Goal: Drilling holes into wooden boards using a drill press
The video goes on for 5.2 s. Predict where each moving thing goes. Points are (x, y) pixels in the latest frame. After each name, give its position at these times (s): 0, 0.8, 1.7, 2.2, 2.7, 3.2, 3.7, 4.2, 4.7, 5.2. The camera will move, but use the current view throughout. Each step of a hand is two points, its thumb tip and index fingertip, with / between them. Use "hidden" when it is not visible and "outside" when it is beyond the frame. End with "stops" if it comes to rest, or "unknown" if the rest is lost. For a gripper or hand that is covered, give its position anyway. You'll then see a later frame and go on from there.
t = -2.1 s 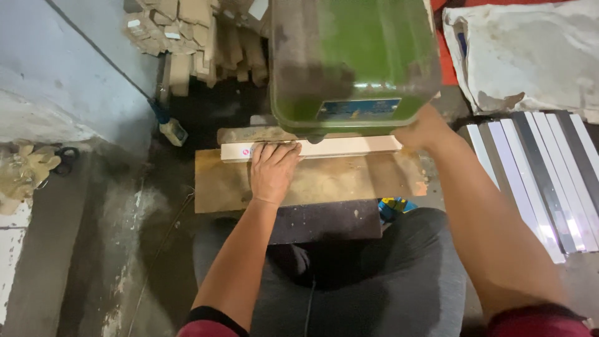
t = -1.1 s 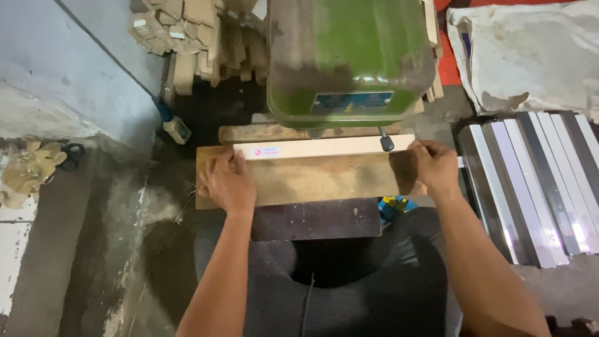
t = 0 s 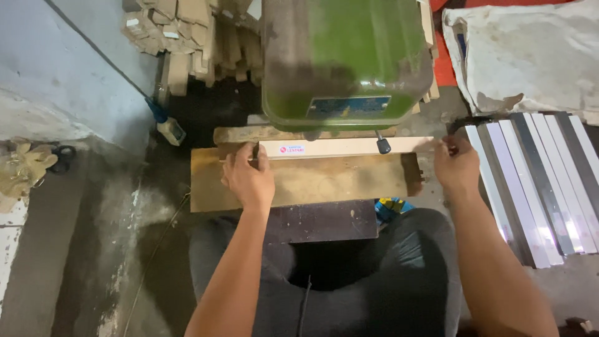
light wooden strip with a sticker: (347, 147) (346, 146) (350, 146) (348, 145) (349, 145) (348, 145) (350, 145) (350, 146) (349, 145) (362, 147)
drill press feed handle with black knobs: (383, 145) (395, 139) (366, 136) (403, 129) (404, 129) (426, 101) (400, 127) (383, 144) stops
left hand: (262, 151)/(253, 148) (301, 157)/(296, 145) (301, 157)/(296, 146) (303, 156)/(293, 144) (301, 157)/(292, 145) (300, 157)/(293, 147) (299, 157)/(294, 145) (299, 156)/(294, 147) (300, 156)/(297, 146) (279, 154)/(273, 154)
right hand: (440, 144)/(444, 143) (375, 122)/(367, 125) (422, 103)/(420, 70) (404, 143)/(407, 123) (403, 143)/(408, 124) (420, 103)/(417, 88) (396, 59)/(394, 54) (399, 141)/(383, 142) (430, 144)/(436, 146) (447, 145)/(446, 149)

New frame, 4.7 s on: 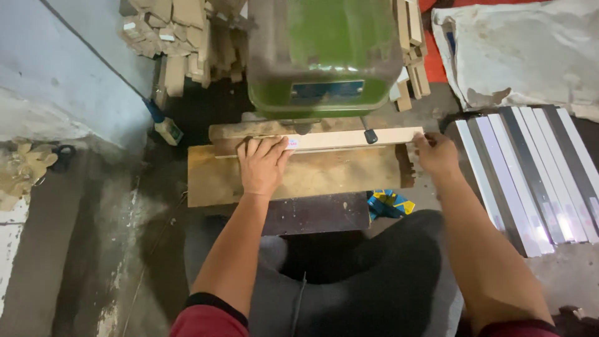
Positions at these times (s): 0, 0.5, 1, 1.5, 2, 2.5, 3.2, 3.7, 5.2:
light wooden strip with a sticker: (339, 139) (351, 141) (373, 140) stops
drill press feed handle with black knobs: (371, 136) (371, 136) (371, 136) (371, 136) (371, 136) (382, 128) (355, 133) (385, 117) (369, 135)
left hand: (290, 151)/(287, 142) (270, 149)/(265, 149) (287, 146)/(291, 144) (288, 145)/(289, 143) (288, 146)/(289, 143) (289, 145)/(287, 144) (288, 147)/(290, 143) (291, 144)/(290, 142) (289, 145)/(290, 151)
right hand: (418, 138)/(424, 139) (434, 137)/(433, 141) (454, 136)/(453, 139) (451, 134)/(452, 133) (405, 122)/(396, 127) (344, 100)/(343, 109) (380, 61)/(389, 27) (383, 129)/(385, 110) (381, 34)/(384, 19)

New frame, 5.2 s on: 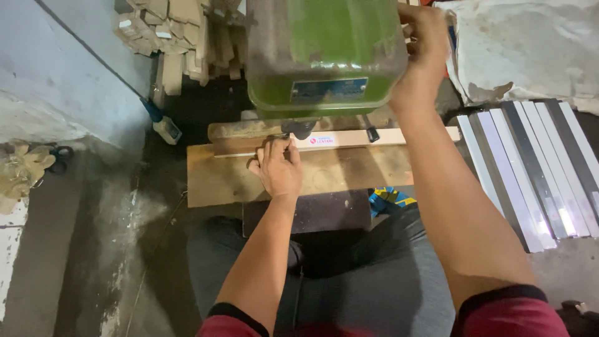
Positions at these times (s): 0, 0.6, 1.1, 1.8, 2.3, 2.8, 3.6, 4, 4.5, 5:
light wooden strip with a sticker: (374, 137) (378, 137) (330, 143) (261, 145) stops
drill press feed handle with black knobs: (373, 134) (372, 133) (372, 133) (372, 133) (372, 133) (372, 133) (387, 126) (358, 129) (389, 113) (389, 114)
left hand: (290, 144)/(291, 150) (291, 143)/(287, 145) (238, 152)/(240, 151) (171, 157)/(167, 154) (182, 146)/(169, 141) (291, 151)/(290, 141) (290, 151)/(290, 142) (292, 149)/(290, 140) stops
right hand: (385, 31)/(388, 14) (430, 120)/(422, 113) (417, 144)/(418, 139) (344, 141)/(348, 138) (348, 142)/(353, 143) (385, 131)/(374, 142) (376, 22)/(369, 21) (409, 64)/(402, 37) (391, 125)/(388, 112) (392, 126)/(388, 114)

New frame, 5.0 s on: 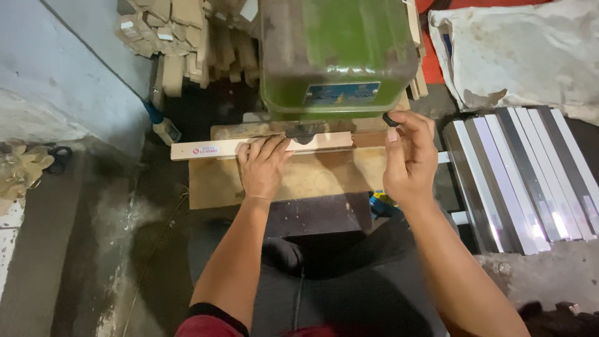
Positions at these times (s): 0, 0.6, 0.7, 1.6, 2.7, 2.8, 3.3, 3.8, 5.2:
light wooden strip with a sticker: (263, 146) (263, 147) (263, 148) (263, 147) (224, 153) (224, 151) stops
drill press feed handle with black knobs: (391, 119) (413, 91) (415, 83) (374, 138) (374, 138) (374, 138) (378, 137) (387, 128) (391, 118)
left hand: (295, 152)/(289, 140) (291, 153)/(288, 143) (288, 153)/(288, 144) (211, 149)/(189, 138) (200, 151)/(180, 144) (255, 156)/(252, 151) (298, 154)/(299, 143) (297, 151)/(299, 141) (296, 149)/(296, 140)
right hand: (395, 130)/(391, 119) (406, 93)/(406, 79) (410, 75)/(414, 63) (363, 147)/(363, 157) (315, 150)/(315, 148) (314, 151)/(316, 147) (391, 126)/(382, 158) (353, 105)/(348, 111) (393, 132)/(392, 119)

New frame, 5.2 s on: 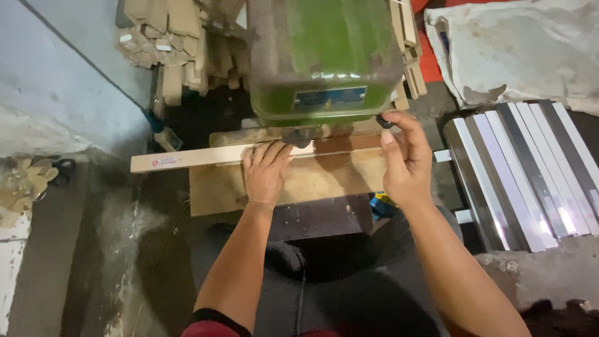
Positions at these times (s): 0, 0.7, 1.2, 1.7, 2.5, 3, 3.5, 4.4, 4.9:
light wooden strip with a sticker: (224, 155) (223, 155) (221, 157) (222, 157) (258, 160) (345, 148) (350, 142) stops
drill press feed handle with black knobs: (385, 121) (393, 109) (372, 138) (370, 140) (373, 140) (373, 140) (373, 140) (377, 130) (378, 128)
left hand: (293, 154)/(292, 145) (291, 155)/(291, 147) (289, 157)/(291, 146) (286, 159)/(285, 145) (177, 167)/(163, 169) (278, 160)/(273, 150) (291, 151)/(289, 138) (287, 153)/(287, 141) (286, 153)/(287, 142)
right hand: (385, 135)/(384, 122) (389, 113)/(387, 100) (387, 57)/(385, 25) (368, 141)/(363, 149) (348, 157)/(345, 157) (439, 133)/(441, 140) (436, 129)/(443, 136) (369, 132)/(379, 151) (377, 136)/(367, 138)

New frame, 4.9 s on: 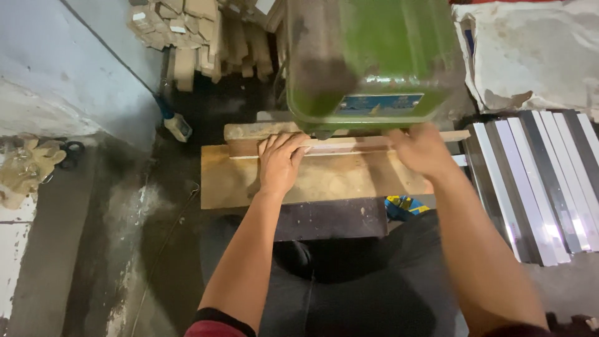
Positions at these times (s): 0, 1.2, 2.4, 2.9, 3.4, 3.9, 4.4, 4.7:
light wooden strip with a sticker: (376, 141) (256, 146) (258, 148) (258, 148) (258, 148) (257, 154) (344, 212) outside
drill press feed handle with black knobs: (404, 130) (396, 141) (399, 143) (411, 133) (408, 129) (397, 142) hidden hidden
left hand: (306, 150)/(308, 139) (241, 149)/(241, 128) (316, 147)/(315, 137) (315, 148)/(312, 139) (313, 150)/(314, 139) (282, 156)/(284, 149) (372, 256)/(436, 250) outside
right hand: (405, 140)/(392, 140) (334, 150)/(342, 138) (407, 142)/(398, 147) (381, 125)/(381, 128) (398, 127)/(395, 145) (401, 180)/(389, 170) (479, 306)/(488, 294) outside

